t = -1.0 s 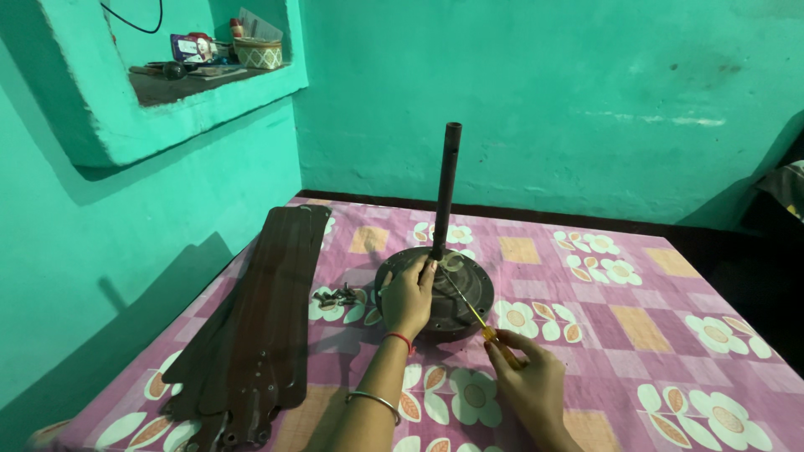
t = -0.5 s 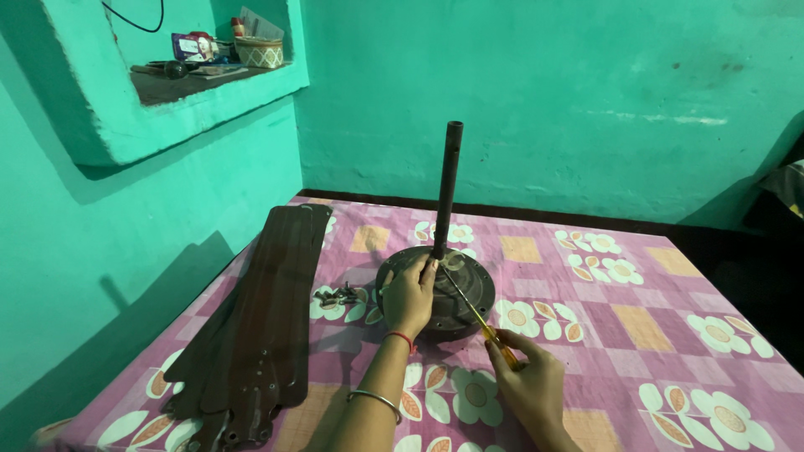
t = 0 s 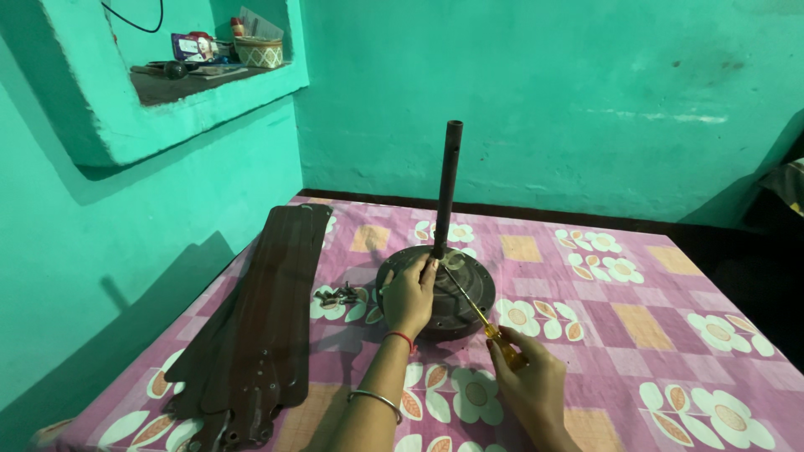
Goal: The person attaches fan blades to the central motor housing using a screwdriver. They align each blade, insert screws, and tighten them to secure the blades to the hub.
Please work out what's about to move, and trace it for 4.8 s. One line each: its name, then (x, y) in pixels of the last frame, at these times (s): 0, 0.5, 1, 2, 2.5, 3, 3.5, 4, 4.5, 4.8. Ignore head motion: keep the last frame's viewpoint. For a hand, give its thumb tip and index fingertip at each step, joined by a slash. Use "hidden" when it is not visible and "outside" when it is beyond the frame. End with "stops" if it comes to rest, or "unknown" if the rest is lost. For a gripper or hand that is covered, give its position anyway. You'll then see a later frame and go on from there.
right hand: (493, 346)/(504, 328) (494, 345)/(502, 331) (493, 343)/(495, 335) (490, 346)/(487, 343) (489, 343)/(482, 351) (487, 343)/(483, 348) (489, 348)/(487, 338) (491, 345)/(487, 342) (489, 345)/(492, 333) (491, 347)/(489, 340)

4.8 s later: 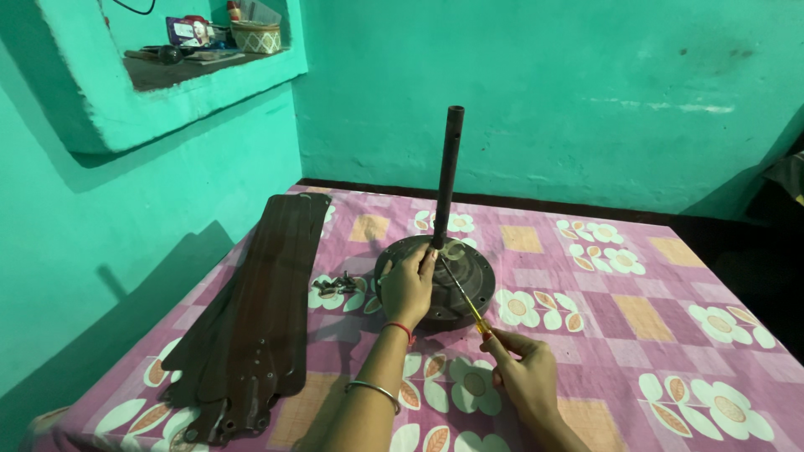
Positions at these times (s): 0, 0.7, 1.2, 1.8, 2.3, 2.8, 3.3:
right hand: (488, 338)/(487, 331) (482, 338)/(485, 329) (484, 341)/(487, 329) (484, 336)/(474, 340) (484, 337)/(481, 335) (487, 338)/(474, 352) (488, 337)/(475, 357)

